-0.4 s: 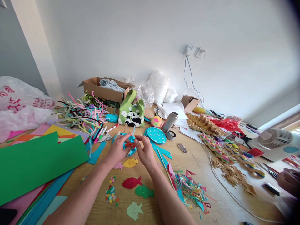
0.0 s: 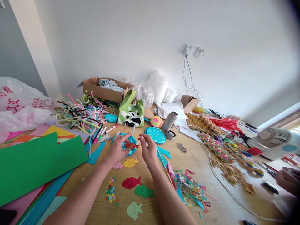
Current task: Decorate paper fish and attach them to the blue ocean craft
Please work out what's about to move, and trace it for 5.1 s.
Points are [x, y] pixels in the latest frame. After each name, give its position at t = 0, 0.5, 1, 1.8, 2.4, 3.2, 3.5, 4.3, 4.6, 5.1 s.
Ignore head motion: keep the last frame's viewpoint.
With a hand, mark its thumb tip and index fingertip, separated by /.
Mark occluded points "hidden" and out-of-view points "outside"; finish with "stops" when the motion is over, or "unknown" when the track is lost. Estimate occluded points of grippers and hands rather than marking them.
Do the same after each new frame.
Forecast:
left hand: [129, 145]/[133, 134] [129, 146]/[133, 135] [129, 147]/[134, 135] [121, 138]/[126, 130] [123, 138]/[127, 132] [130, 145]/[134, 137] [131, 145]/[134, 137] [130, 144]/[133, 137] stops
right hand: [142, 137]/[139, 137] [142, 137]/[139, 136] [132, 150]/[136, 145] [133, 153]/[136, 143] [132, 150]/[136, 146] [134, 154]/[134, 143] [134, 154]/[134, 143] [132, 153]/[133, 144] [132, 152]/[132, 144] [130, 148]/[131, 141]

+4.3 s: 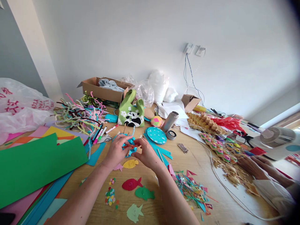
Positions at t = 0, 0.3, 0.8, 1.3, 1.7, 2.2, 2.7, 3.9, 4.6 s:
left hand: [130, 145]/[133, 138] [129, 145]/[133, 137] [128, 145]/[133, 136] [128, 145]/[133, 137] [130, 145]/[130, 144] [130, 146]/[130, 147] [130, 145]/[130, 148] [133, 144]/[131, 142] [114, 132]/[120, 129]
right hand: [132, 155]/[133, 145] [132, 153]/[132, 145] [130, 149]/[130, 142] [130, 149]/[131, 141] [131, 149]/[131, 141] [131, 149]/[131, 141] [130, 149]/[131, 141] [141, 144]/[144, 133] [153, 137]/[155, 130]

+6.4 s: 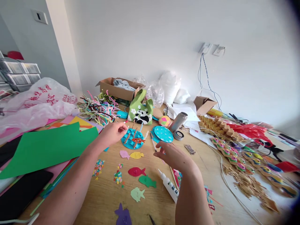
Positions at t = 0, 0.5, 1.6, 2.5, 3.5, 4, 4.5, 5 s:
left hand: [126, 131]/[127, 132] [122, 154]/[122, 153] [122, 154]/[122, 154] [125, 151]/[121, 155] [125, 156]/[125, 158] [118, 144]/[118, 148] [121, 151]/[121, 155] [132, 191]/[134, 197]
right hand: [156, 153]/[156, 149] [156, 152]/[156, 147] [154, 153]/[155, 148] [154, 153]/[155, 148] [142, 151]/[140, 151] [145, 156]/[145, 152] [149, 154]/[149, 150] [150, 154]/[151, 149]

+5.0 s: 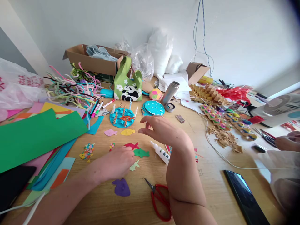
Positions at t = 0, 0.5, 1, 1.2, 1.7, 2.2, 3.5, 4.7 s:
left hand: [127, 165]/[129, 169] [122, 155]/[122, 161] [113, 138]/[113, 141] [114, 134]/[111, 138] [115, 134]/[116, 137] [121, 137]/[118, 141] [124, 136]/[122, 136] [123, 136]/[123, 137]
right hand: [139, 130]/[141, 124] [141, 129]/[142, 123] [143, 129]/[143, 123] [144, 129]/[144, 123] [145, 129]/[145, 123] [146, 129]/[146, 123] [141, 134]/[139, 131] [137, 132]/[134, 130]

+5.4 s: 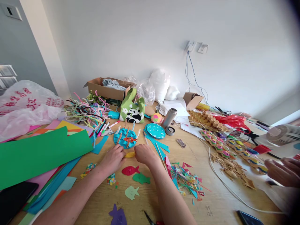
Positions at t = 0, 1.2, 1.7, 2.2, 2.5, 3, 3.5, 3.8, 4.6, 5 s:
yellow paper fish: [130, 155] [132, 152] [129, 129] [123, 126] [122, 128] [121, 124] [121, 127] [120, 130] [119, 133] [116, 132]
left hand: [125, 158]/[125, 159] [129, 151]/[126, 154] [115, 124]/[115, 128] [114, 121]/[118, 125] [116, 124]/[118, 125] [117, 126]/[119, 128] [115, 129]/[117, 123] [122, 137]/[123, 132] [120, 137]/[122, 136] [119, 137]/[120, 136]
right hand: [138, 153]/[136, 153] [138, 152]/[138, 154] [136, 132]/[136, 135] [130, 128]/[129, 129] [128, 128]/[126, 129] [126, 127]/[125, 123] [126, 127]/[125, 129] [125, 129]/[125, 131] [122, 132]/[122, 134] [122, 130]/[121, 134]

